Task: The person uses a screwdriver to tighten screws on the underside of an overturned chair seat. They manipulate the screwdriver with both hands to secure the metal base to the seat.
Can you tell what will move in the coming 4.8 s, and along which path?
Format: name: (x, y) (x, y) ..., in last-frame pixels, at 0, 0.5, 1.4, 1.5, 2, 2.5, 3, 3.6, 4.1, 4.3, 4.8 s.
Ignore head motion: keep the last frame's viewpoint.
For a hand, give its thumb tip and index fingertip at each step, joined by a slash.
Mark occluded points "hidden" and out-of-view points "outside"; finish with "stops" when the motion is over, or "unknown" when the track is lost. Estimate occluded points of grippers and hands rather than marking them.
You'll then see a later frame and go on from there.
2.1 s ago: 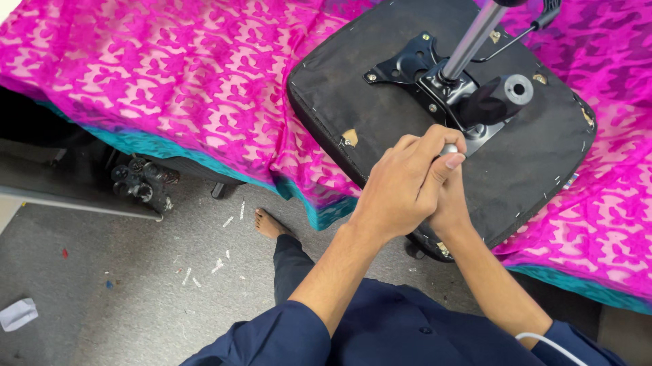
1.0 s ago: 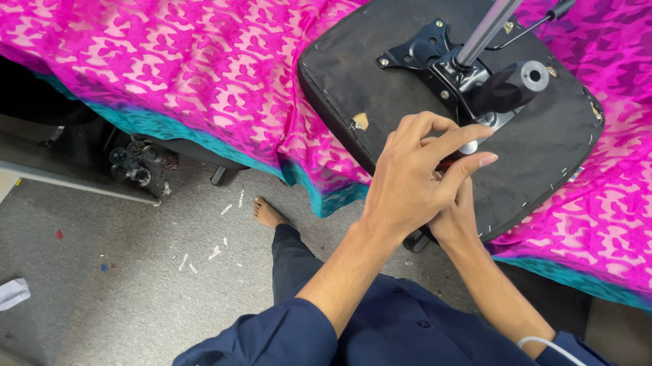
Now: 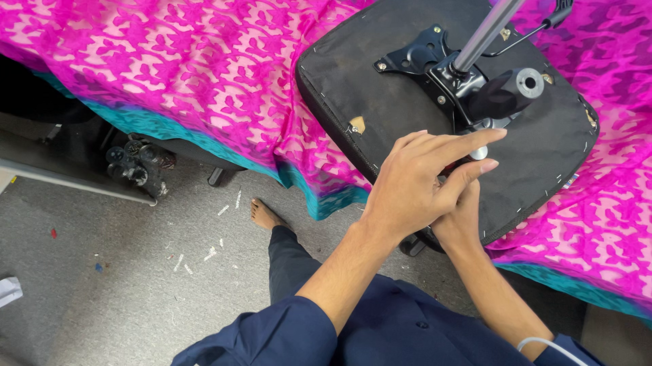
black and red screwdriver with silver cap: (474, 157) (490, 166) (487, 159) (488, 158) (494, 159) (492, 162) (484, 166) (455, 179) (447, 145) (447, 147) (455, 134)
left hand: (484, 168)/(493, 141) (502, 178)/(514, 153) (493, 171)/(507, 146) (494, 171)/(505, 145) (500, 171)/(511, 147) (497, 172)/(507, 155) (484, 172)/(495, 164) (488, 180)/(465, 183) (459, 146)/(457, 136) (459, 145)/(466, 127) (445, 134)/(465, 114)
right hand: (424, 173)/(426, 169) (422, 180)/(432, 164) (421, 176)/(433, 156) (423, 173)/(434, 156) (420, 176)/(433, 156) (420, 178)/(436, 154) (433, 177)/(429, 181) (432, 171)/(446, 159) (432, 169)/(428, 153) (429, 158)/(431, 139) (430, 151)/(432, 122)

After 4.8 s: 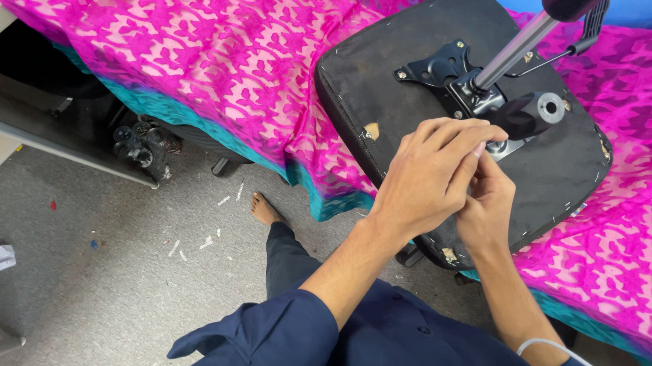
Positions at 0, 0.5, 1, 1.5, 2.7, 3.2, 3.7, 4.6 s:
black and red screwdriver with silver cap: (479, 155) (472, 159) (479, 155) (479, 145) (470, 173) (466, 184) (463, 166) (464, 167)
left hand: (471, 154)/(493, 136) (486, 160)/(499, 146) (492, 163)/(507, 149) (474, 153)/(494, 134) (496, 179)/(504, 152) (499, 189)/(498, 172) (478, 165)/(490, 153) (489, 171)/(492, 156)
right hand: (451, 168)/(455, 140) (443, 168)/(455, 150) (449, 166)/(454, 167) (448, 165)/(447, 148) (441, 181)/(452, 161) (432, 195)/(450, 175) (438, 185)/(438, 167) (433, 181)/(431, 173)

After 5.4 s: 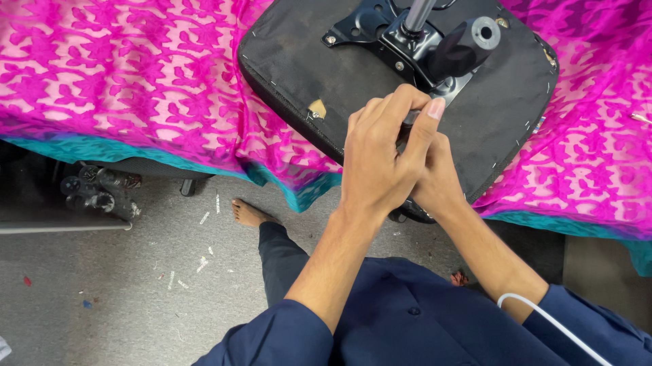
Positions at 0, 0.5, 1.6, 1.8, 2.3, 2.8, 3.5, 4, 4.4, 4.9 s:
black and red screwdriver with silver cap: (410, 122) (408, 122) hidden hidden (425, 137) (434, 152) (425, 162) (437, 164) (443, 166) (433, 147)
left hand: (437, 111)/(426, 116) (438, 110)/(425, 115) (430, 95)/(414, 143) (437, 99)/(416, 141) (450, 111)/(447, 126) (469, 124)/(453, 150) (474, 113)/(456, 149) (480, 114)/(467, 146) (482, 116)/(470, 153) (502, 125)/(476, 152)
right hand: (390, 143)/(390, 147) (394, 145)/(388, 153) (384, 163)/(393, 152) (388, 163)/(393, 153) (400, 149)/(409, 144) (402, 158)/(426, 158) (396, 165)/(405, 163) (406, 171)/(415, 154) (407, 170)/(410, 161) (401, 155)/(409, 145)

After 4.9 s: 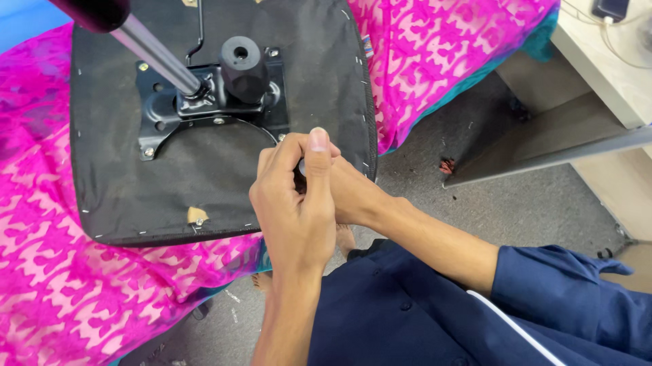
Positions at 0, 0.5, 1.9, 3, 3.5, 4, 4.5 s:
black and red screwdriver with silver cap: (302, 173) (249, 189) (274, 184) (207, 196) (213, 194) (217, 198) (215, 200)
left hand: (319, 138)/(331, 161) (248, 153)/(261, 165) (288, 203)/(261, 187) (220, 199)/(191, 173) (237, 199)/(197, 171) (246, 201)/(197, 173) (244, 204)/(195, 176)
right hand: (293, 187)/(292, 169) (279, 205)/(261, 200) (274, 204)/(261, 183) (235, 187)/(197, 172) (220, 177)/(201, 169) (219, 188)/(198, 173) (221, 193)/(198, 178)

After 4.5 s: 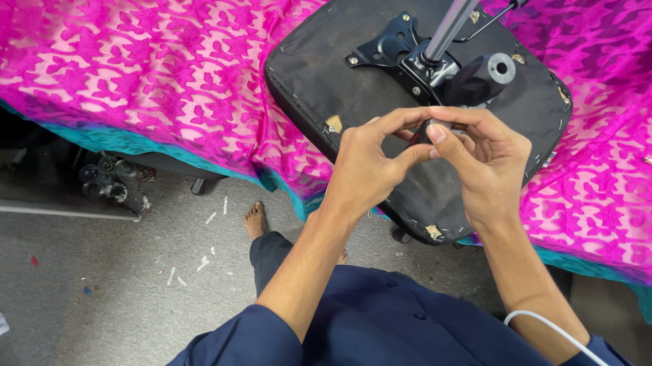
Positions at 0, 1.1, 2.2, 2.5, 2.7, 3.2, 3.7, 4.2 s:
black and red screwdriver with silver cap: (424, 133) (421, 135) (425, 144) (431, 146) (430, 149) (418, 159) (412, 166) (408, 149)
left hand: (440, 154)/(432, 109) (436, 156)/(430, 112) (431, 166)/(426, 136) (430, 167)/(422, 133) (423, 173)/(417, 140) (414, 174)/(412, 149) (406, 182)/(416, 153) (410, 168)/(412, 137)
right hand: (436, 133)/(436, 111) (432, 134)/(434, 114) (414, 149)/(426, 117) (410, 151)/(429, 124) (408, 151)/(430, 129) (403, 171)/(416, 137) (389, 175)/(421, 150) (407, 166)/(415, 122)

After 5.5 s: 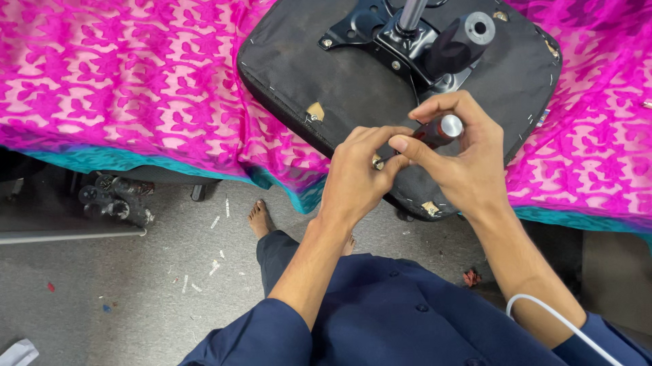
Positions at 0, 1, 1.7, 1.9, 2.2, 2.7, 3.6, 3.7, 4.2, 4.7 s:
black and red screwdriver with silver cap: (428, 138) (415, 143) (399, 133) (398, 131) (401, 128) (400, 122) (396, 118) (399, 117) (403, 112) (409, 124)
left hand: (412, 161)/(407, 132) (404, 159)/(403, 132) (395, 152)/(391, 126) (396, 150)/(393, 126) (396, 152)/(392, 128) (401, 149)/(395, 128) (397, 142)/(393, 119) (398, 141)/(396, 119) (398, 140)/(396, 100) (406, 148)/(401, 130)
right hand: (394, 140)/(418, 114) (402, 158)/(402, 116) (379, 143)/(391, 113) (378, 142)/(390, 113) (381, 139)/(394, 108) (379, 127)/(400, 100) (375, 133)/(395, 91) (377, 135)/(400, 94) (398, 125)/(403, 84) (385, 124)/(425, 100)

